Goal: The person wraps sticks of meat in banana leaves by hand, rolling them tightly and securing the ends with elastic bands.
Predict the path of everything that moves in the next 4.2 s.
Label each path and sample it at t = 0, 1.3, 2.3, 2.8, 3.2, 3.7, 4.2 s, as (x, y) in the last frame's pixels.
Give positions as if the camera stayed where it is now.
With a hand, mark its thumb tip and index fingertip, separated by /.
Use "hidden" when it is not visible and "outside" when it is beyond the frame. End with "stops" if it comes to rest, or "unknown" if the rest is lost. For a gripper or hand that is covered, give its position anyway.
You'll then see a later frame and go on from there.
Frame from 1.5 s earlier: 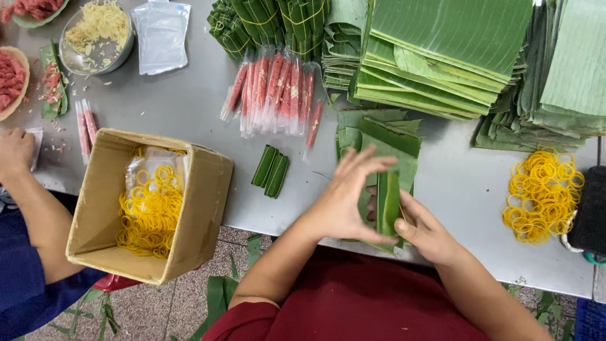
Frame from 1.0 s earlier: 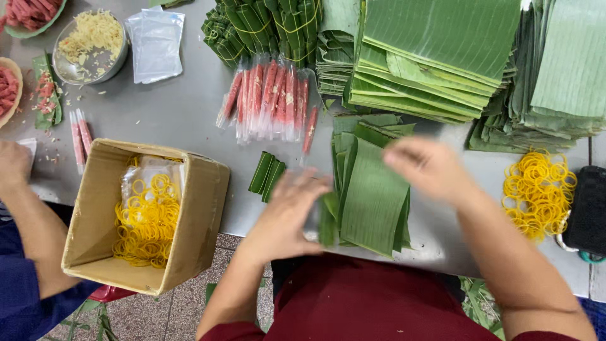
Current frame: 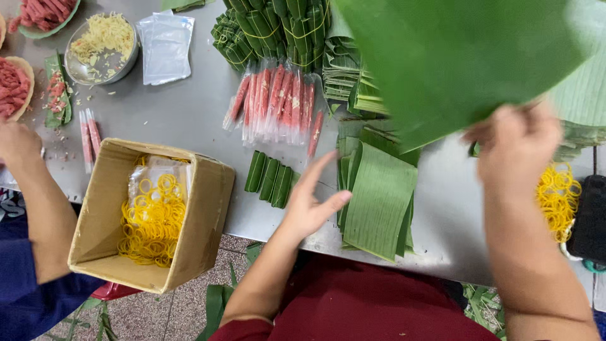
large banana leaf: (454, 62) (569, 108) (416, 154) (491, 45) stops
bunch of banana leaf strips: hidden (236, 159) (317, 177) (286, 161) (306, 168) (309, 173) (315, 179)
left hand: (345, 194)/(328, 154) (250, 141)/(257, 136) (318, 176)/(328, 175) (295, 153)/(298, 132) (326, 164)/(336, 137) (322, 171)/(336, 139) (332, 175)/(341, 142)
right hand: (502, 116)/(502, 103) (564, 141)/(540, 137) (440, 164)/(427, 165) (444, 98)/(437, 98) (373, 179)/(374, 169) (376, 180)/(375, 170) (376, 187)/(383, 183)

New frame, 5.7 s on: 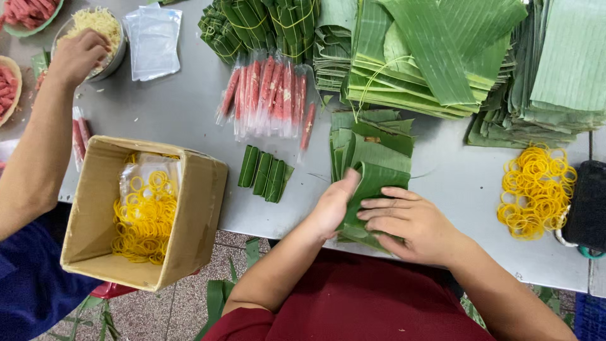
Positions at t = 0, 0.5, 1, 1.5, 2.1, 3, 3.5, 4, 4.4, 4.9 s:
bunch of banana leaf strips: (374, 201) (386, 214) (369, 196) (372, 188) (374, 185) (376, 180) (375, 172) (370, 205) hidden hidden
plastic-wrapped meat stick: (308, 128) (308, 128) (308, 128) (317, 114) (369, 191) hidden hidden hidden hidden hidden
banana leaf wrapper: (381, 156) (381, 156) (381, 156) (381, 156) (381, 156) (381, 156) (381, 156) (381, 156) (374, 176) (380, 170)
left hand: (350, 173)/(375, 182) (378, 228)/(373, 220) (358, 224)/(351, 210) (308, 126)/(305, 125) (342, 184)/(354, 188) (367, 193)/(368, 177) (366, 205)/(364, 192) (353, 231)/(354, 227) (368, 188)/(370, 176) (369, 189)/(368, 180)
right hand: (381, 237)/(374, 228) (393, 211)/(397, 199) (369, 206)/(356, 193) (360, 214)/(358, 194) (396, 195)/(399, 211) (383, 196)/(383, 181) (381, 180)/(376, 163) (383, 228)/(375, 196) (381, 203)/(380, 190) (382, 195)/(379, 178)

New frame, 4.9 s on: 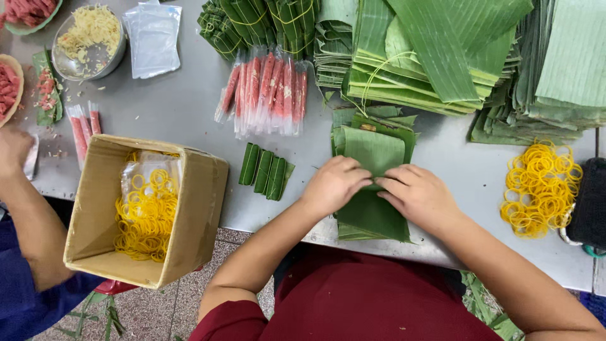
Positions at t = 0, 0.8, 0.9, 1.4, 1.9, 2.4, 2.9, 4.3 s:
banana leaf wrapper: (374, 172) (369, 167) (371, 179) (366, 177) (383, 191) (393, 214) (379, 202) (397, 199)
left hand: (369, 187)/(367, 178) (375, 176)/(376, 149) (377, 187)/(382, 161) (382, 185)/(372, 149) (380, 222)/(380, 163) (380, 212)/(396, 200) (384, 212)/(394, 180) (399, 237)/(392, 169)
right hand: (382, 193)/(379, 176) (393, 171)/(384, 140) (393, 176)/(379, 156) (380, 206)/(383, 167) (390, 215)/(387, 175) (384, 213)/(384, 201) (382, 216)/(375, 201) (551, 175)/(552, 176)

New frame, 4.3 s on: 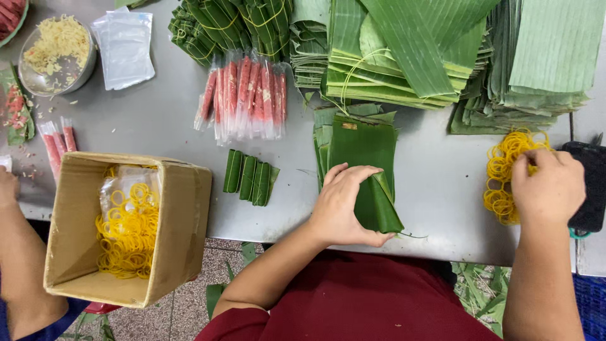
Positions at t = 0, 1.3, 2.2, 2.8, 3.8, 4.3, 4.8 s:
banana leaf wrapper: (379, 203) (357, 181) (357, 205) (349, 248) (232, 176) stops
rectangular banana leaf piece: (363, 153) (363, 153) (363, 153) (363, 153) (341, 160) (344, 167) (318, 171)
left hand: (387, 237)/(376, 169) (364, 215)/(346, 152) (375, 227)/(343, 173) (339, 283)/(360, 212) (325, 166)/(335, 149) (342, 177)/(350, 166) (327, 165)/(335, 149)
right hand: (532, 166)/(533, 166) (374, 226)/(375, 222) (379, 208)/(362, 179) (373, 219)/(362, 225) (405, 205)/(392, 199) (394, 204)/(384, 201) (365, 154)/(383, 102)

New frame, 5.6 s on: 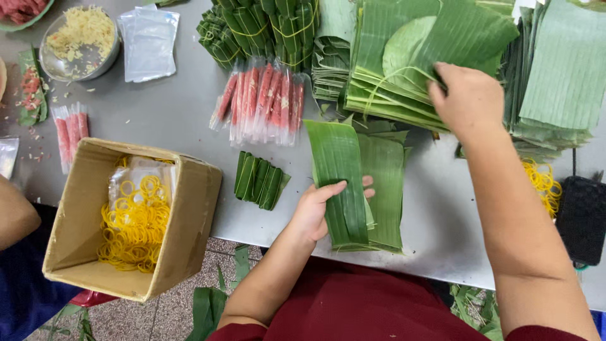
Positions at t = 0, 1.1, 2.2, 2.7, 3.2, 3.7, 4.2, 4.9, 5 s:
large banana leaf: (464, 40) (453, 51) stops
rectangular banana leaf piece: (365, 213) (233, 115) (374, 234) hidden hidden hidden hidden hidden hidden
long banana leaf strip: (338, 180) (290, 148) (358, 170) (417, 236) (387, 244) (375, 179) (357, 191) (366, 179) (366, 179)
plastic-wrapped meat stick: (224, 99) (224, 99) (224, 99) (224, 99) (224, 99) (224, 99) (286, 141) (369, 198) (366, 194)
left hand: (341, 180)/(357, 167) (268, 149)/(291, 132) (338, 156)/(374, 145) (403, 249)/(423, 247) (389, 233)/(396, 227) (323, 163)/(308, 159) (225, 84)/(218, 84) (344, 190)/(352, 186) (341, 192)/(350, 191)
right hand: (434, 78)/(440, 59) (406, 194)/(398, 172) (575, 209)/(599, 200) (434, 210)/(430, 196) (389, 231)/(401, 212) (395, 199)/(394, 180) (353, 219)/(346, 199) (396, 191)/(390, 204) (394, 192)/(393, 210)

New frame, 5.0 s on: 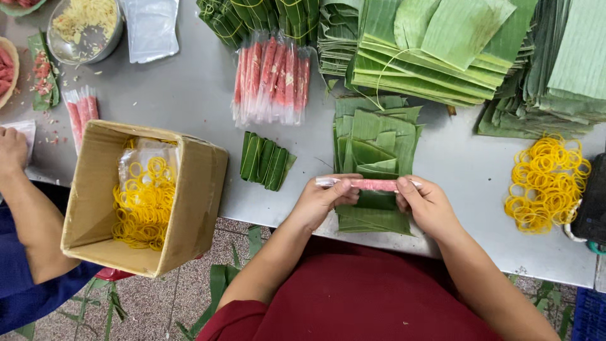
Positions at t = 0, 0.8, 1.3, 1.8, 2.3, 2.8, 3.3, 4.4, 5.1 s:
long banana leaf strip: (373, 169) (377, 175) (375, 161) (375, 194) hidden hidden hidden hidden hidden
banana leaf wrapper: (373, 214) (373, 214) (373, 214) (373, 214) (382, 175) (380, 162) (381, 144) (600, 202) hidden
left hand: (347, 182)/(357, 181) (374, 181)/(372, 172) (370, 170)/(365, 161) (363, 217)/(367, 209) (370, 203)/(371, 186) (372, 184)/(370, 168) (371, 160)/(373, 135) (396, 238)/(418, 159) (396, 204)/(414, 194)
right hand: (403, 183)/(402, 201) (386, 183)/(387, 173) (381, 174)/(382, 162) (384, 207)/(382, 187) (386, 206)/(384, 185) (386, 181)/(383, 164) (381, 161)/(384, 138) (417, 237)/(432, 185) (391, 214)/(397, 200)

